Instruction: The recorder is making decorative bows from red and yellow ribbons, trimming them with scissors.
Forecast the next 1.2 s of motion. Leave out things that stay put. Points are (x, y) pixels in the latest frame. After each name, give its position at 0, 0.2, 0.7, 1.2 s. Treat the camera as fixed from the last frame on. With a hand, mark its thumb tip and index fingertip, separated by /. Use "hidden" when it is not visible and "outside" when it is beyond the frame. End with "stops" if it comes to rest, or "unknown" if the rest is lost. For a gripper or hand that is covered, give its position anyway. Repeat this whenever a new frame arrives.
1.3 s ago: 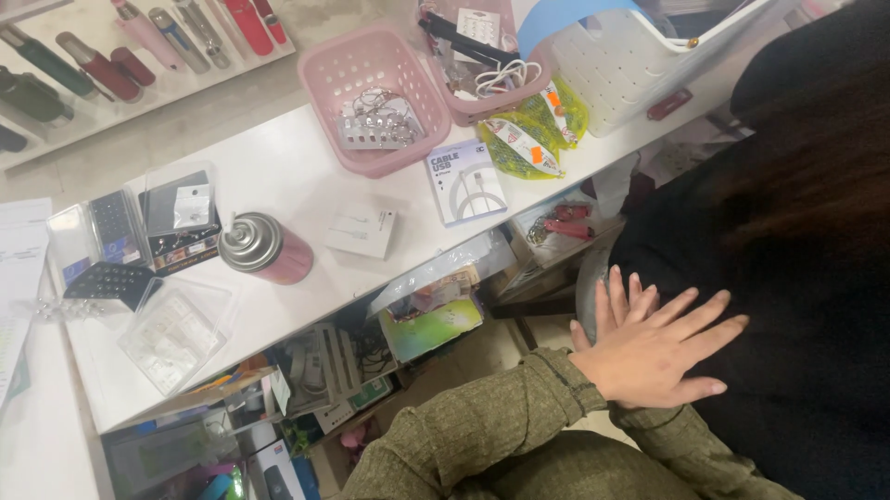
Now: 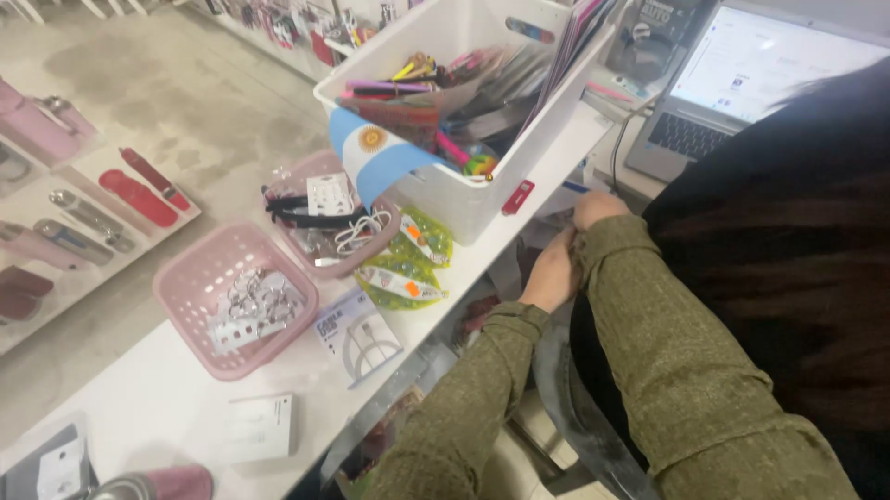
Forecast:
white and blue packet: (565, 199) (595, 190) (598, 194) (594, 214)
left hand: (585, 247)/(579, 220) (604, 235)/(602, 210) (589, 220)/(580, 203) (580, 241)/(576, 223)
right hand: (581, 209)/(588, 216) (621, 190)/(621, 211) (603, 196)/(618, 199) (608, 198)/(611, 199)

